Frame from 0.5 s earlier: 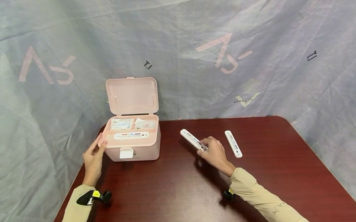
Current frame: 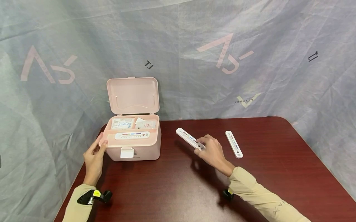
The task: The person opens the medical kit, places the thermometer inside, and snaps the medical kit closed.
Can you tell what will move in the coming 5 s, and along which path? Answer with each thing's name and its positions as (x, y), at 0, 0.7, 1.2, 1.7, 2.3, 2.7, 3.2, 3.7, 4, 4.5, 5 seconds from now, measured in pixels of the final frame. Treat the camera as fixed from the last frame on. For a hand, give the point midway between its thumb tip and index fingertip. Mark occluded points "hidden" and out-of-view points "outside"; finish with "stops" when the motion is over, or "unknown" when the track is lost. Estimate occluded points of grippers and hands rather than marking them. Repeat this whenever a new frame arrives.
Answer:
white thermometer in plastic case: (190, 139) (186, 139) (184, 139) (181, 139) (177, 138) (175, 137) (170, 138) (166, 138) (163, 137) (159, 138) (156, 139)
right hand: (197, 146) (193, 146) (192, 146) (189, 146) (186, 145) (183, 145) (180, 144) (176, 144) (173, 143) (170, 143) (166, 143)

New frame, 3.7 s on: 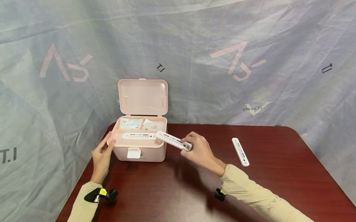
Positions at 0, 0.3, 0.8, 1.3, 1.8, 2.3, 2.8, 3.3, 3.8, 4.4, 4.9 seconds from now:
white thermometer in plastic case: (174, 141) (171, 140) (167, 140) (164, 141) (158, 141) (155, 140) (153, 138) (150, 137) (148, 136) (145, 136) (142, 136)
right hand: (183, 147) (180, 146) (177, 146) (174, 146) (169, 145) (166, 144) (164, 142) (162, 141) (160, 140) (157, 140) (154, 139)

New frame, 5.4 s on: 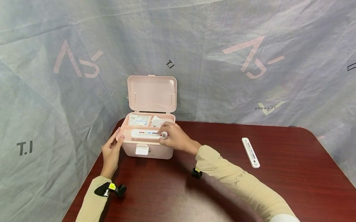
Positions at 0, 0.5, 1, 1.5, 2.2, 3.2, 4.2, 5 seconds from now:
white thermometer in plastic case: (149, 134) (147, 135) (145, 136) (145, 137) stops

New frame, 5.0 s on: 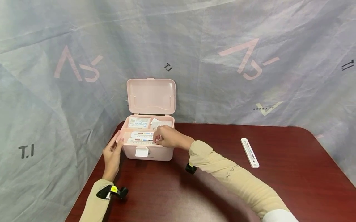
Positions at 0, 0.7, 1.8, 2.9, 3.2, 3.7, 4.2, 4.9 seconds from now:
right hand: (156, 143) (159, 140) (171, 138) (181, 139) (183, 139) (185, 139) (189, 140) (200, 141)

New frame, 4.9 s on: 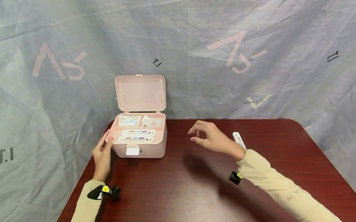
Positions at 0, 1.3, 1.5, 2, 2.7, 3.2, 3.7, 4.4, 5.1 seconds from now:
right hand: (190, 137) (205, 141) (208, 143) (216, 145) (223, 150) (229, 152) (233, 152) (239, 151) (244, 152)

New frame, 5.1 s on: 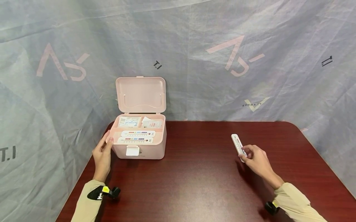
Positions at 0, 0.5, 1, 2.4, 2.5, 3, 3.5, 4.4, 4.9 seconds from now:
white thermometer in plastic case: (240, 148) (240, 148) (240, 148) (241, 146) (241, 146) (238, 146) (234, 145) (223, 144) (219, 143)
right hand: (242, 153) (245, 154) (243, 156) (246, 154) (247, 154) (245, 154) (241, 154) (232, 152) (228, 151)

